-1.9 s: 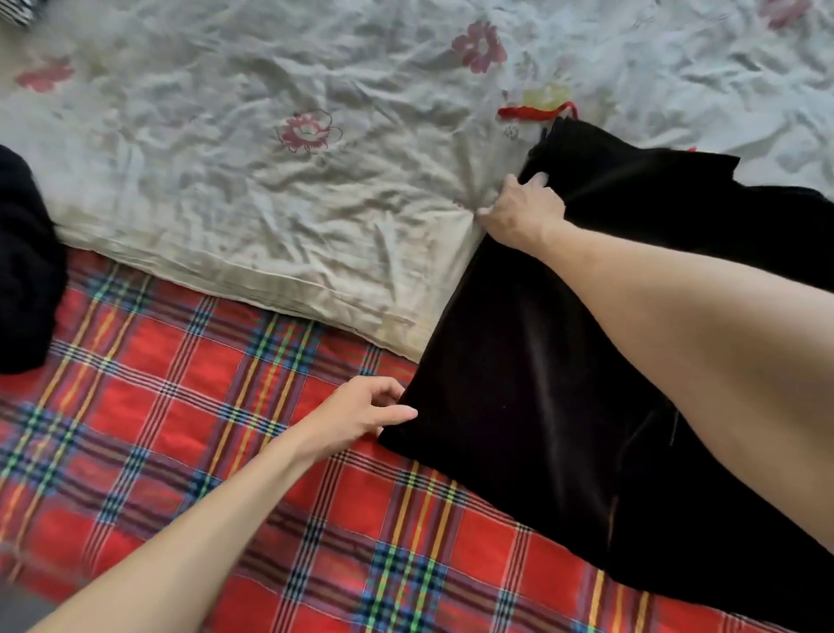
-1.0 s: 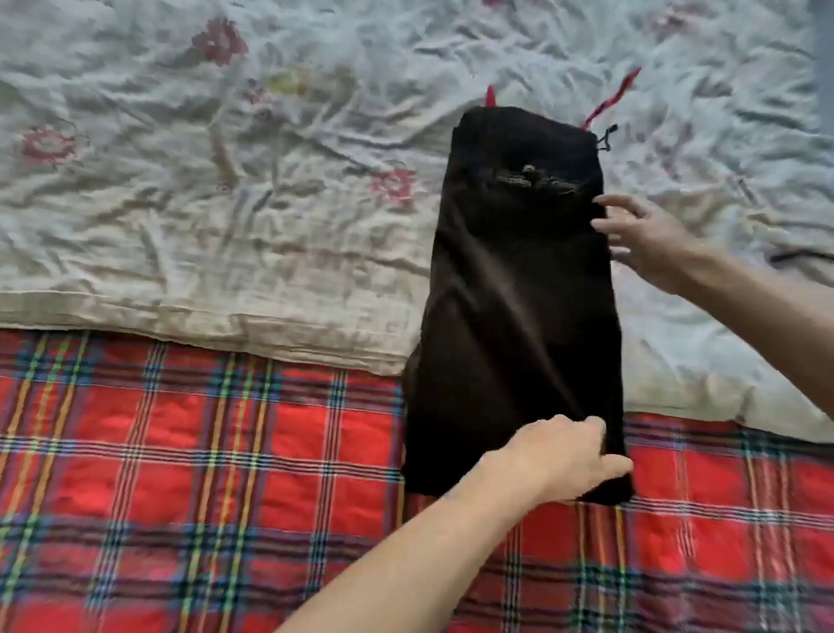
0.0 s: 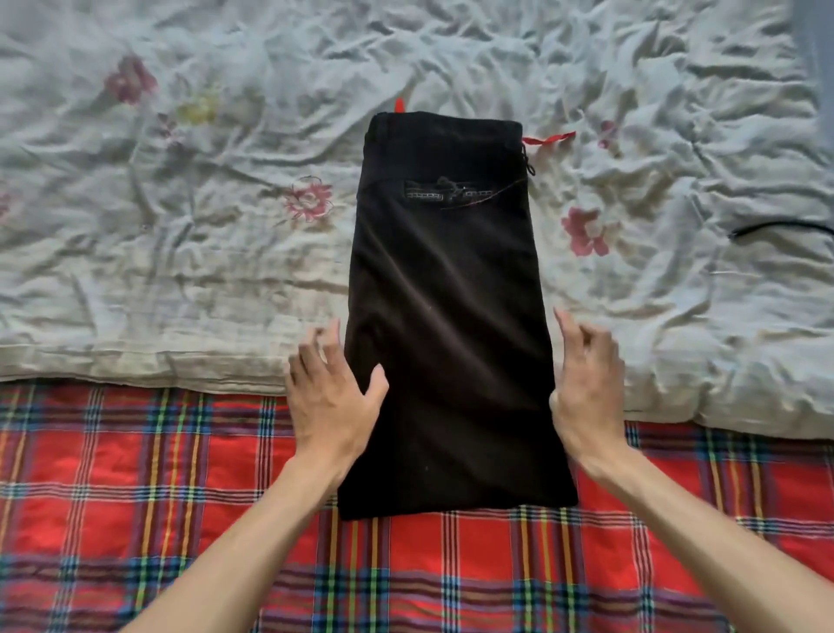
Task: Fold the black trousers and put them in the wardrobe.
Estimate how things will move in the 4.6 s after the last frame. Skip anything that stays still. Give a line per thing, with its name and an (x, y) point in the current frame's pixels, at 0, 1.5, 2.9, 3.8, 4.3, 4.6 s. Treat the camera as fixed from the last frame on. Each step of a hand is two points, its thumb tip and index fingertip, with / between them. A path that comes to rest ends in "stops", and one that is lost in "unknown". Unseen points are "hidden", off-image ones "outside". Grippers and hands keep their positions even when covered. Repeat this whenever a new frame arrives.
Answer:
black trousers: (452, 320) (451, 404) (458, 408) (148, 565) (191, 531) (154, 591)
left hand: (381, 346)/(333, 302) (363, 478)/(405, 464) (409, 440)/(352, 418) outside (230, 568)/(261, 555) outside
right hand: (575, 358)/(559, 290) (560, 445)/(526, 435) (517, 434)/(524, 420) (269, 567)/(289, 571) (150, 489)/(133, 414) (110, 544)/(166, 468)

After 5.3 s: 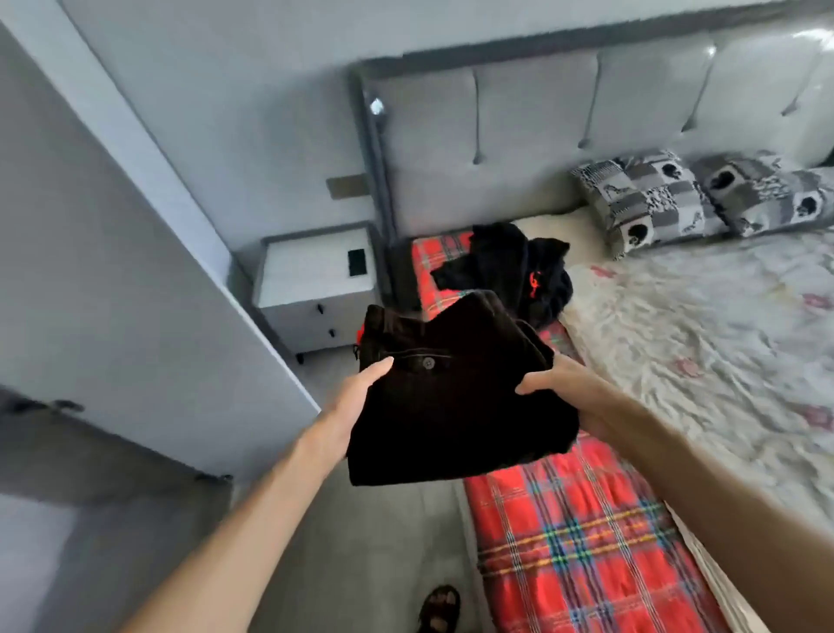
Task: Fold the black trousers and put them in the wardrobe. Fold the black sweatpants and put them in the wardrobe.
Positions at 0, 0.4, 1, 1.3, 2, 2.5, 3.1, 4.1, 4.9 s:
black trousers: (459, 398) outside outside outside outside outside hidden hidden hidden
black K&K sweatpants: (515, 268) (515, 268) (515, 268) (515, 268) (515, 268) (515, 268) (515, 268) (515, 268) (549, 211)
left hand: (397, 363)/(409, 376) outside outside outside outside outside (222, 283)/(234, 272) (523, 311)/(527, 304) (620, 112)/(646, 106)
right hand: (517, 400)/(502, 365) (60, 416)/(62, 380) outside outside outside outside (297, 313)/(293, 313) (551, 303)/(552, 308) (614, 187)/(643, 163)

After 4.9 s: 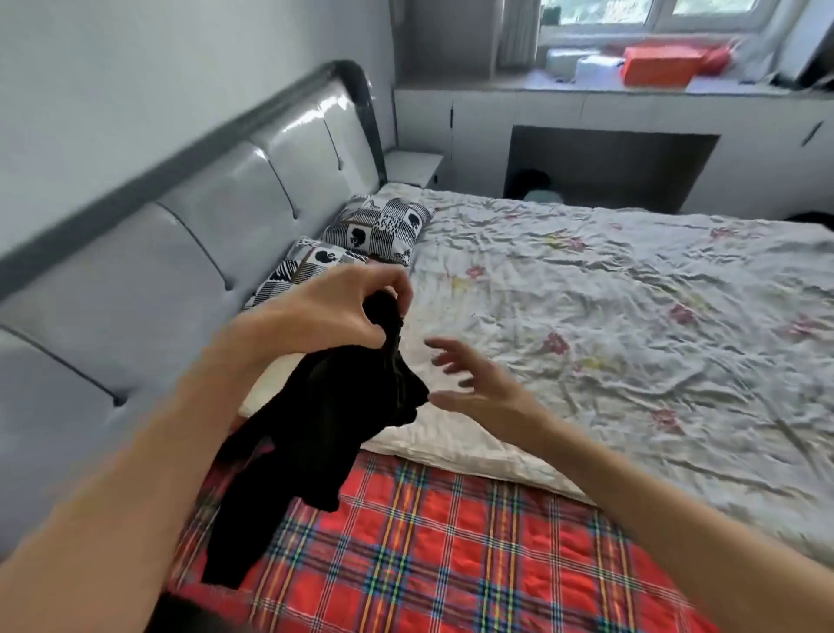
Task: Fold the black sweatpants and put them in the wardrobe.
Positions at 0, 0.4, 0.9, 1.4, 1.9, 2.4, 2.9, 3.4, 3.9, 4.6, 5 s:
black K&K sweatpants: (332, 418) outside hidden hidden hidden hidden hidden hidden hidden outside hidden

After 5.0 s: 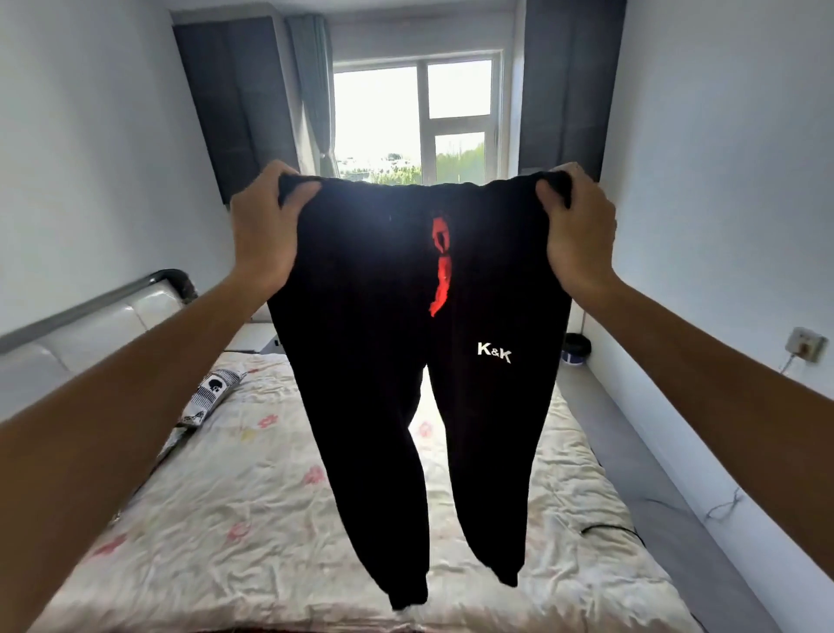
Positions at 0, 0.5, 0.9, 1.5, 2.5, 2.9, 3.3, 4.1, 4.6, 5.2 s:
black K&K sweatpants: (424, 339) (342, 600) outside (413, 602) outside outside outside outside outside outside
left hand: (311, 180)/(300, 187) (170, 293)/(143, 295) (50, 344)/(58, 323) (338, 498)/(324, 499) outside outside outside outside outside outside
right hand: (547, 181)/(543, 184) (622, 313)/(611, 300) (612, 359)/(614, 334) (497, 479)/(511, 484) outside outside outside outside outside outside

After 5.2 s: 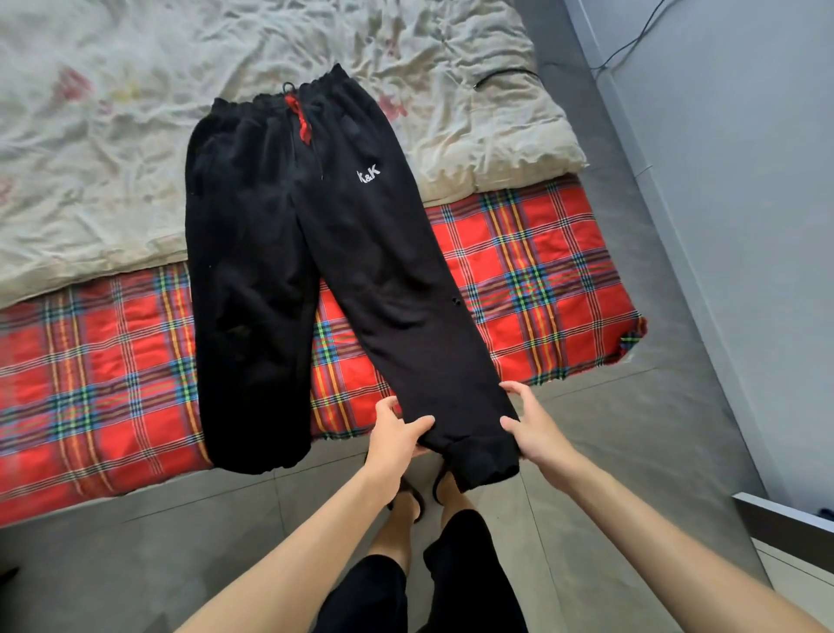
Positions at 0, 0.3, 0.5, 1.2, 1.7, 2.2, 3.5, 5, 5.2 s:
black K&K sweatpants: (326, 261) (315, 251) (299, 212) (331, 207) (319, 206) (307, 194) (281, 232) (231, 203) (240, 185)
left hand: (429, 415)/(402, 395) (409, 355)/(414, 345) (380, 300)/(380, 268) (318, 108)/(310, 117) (309, 111)/(283, 90) (331, 215)/(311, 209) (208, 399)/(199, 404) (153, 288)/(154, 267) (147, 171)/(140, 179)
right hand: (505, 413)/(496, 382) (497, 361)/(479, 346) (475, 290)/(450, 254) (341, 102)/(343, 111) (347, 108)/(352, 89) (416, 222)/(429, 228) (294, 377)/(307, 379) (235, 307)/(228, 301) (206, 196)/(213, 196)

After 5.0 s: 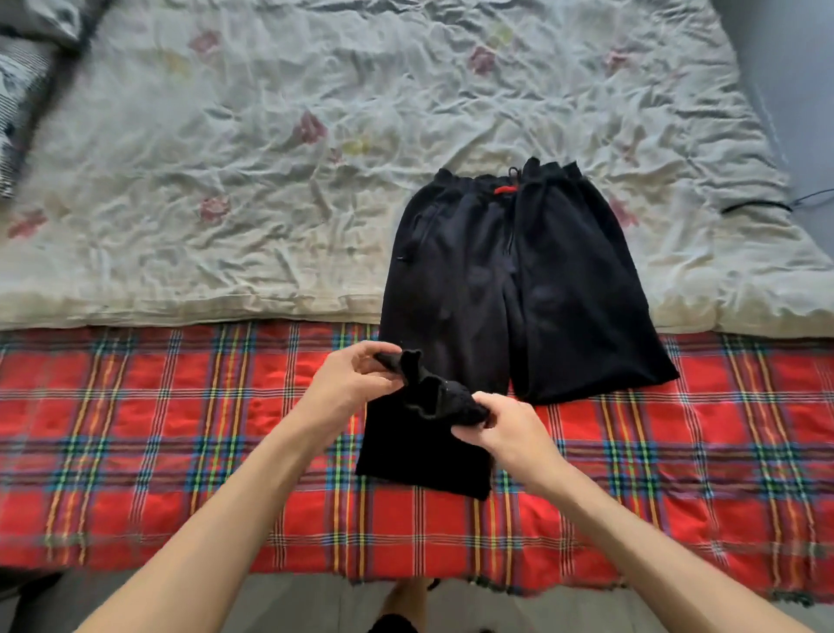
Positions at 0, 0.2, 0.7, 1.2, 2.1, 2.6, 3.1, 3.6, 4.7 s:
black K&K sweatpants: (502, 307) (508, 282) (498, 279) (505, 279) (488, 280) (539, 239) (588, 276) (593, 270) (586, 290)
left hand: (395, 384)/(404, 361) (423, 253)/(416, 260) (431, 178)/(434, 174) (426, 197)/(414, 193) (389, 355)/(376, 362) (548, 318)/(550, 317) (545, 325)/(510, 316) (555, 365)/(553, 387) (565, 243)/(543, 212)
right hand: (465, 423)/(466, 418) (469, 289)/(474, 290) (493, 183)/(485, 186) (477, 201)/(479, 174) (390, 223)/(410, 216) (554, 158)/(546, 142) (637, 274)/(651, 265) (654, 311)/(649, 315) (619, 213)/(625, 213)

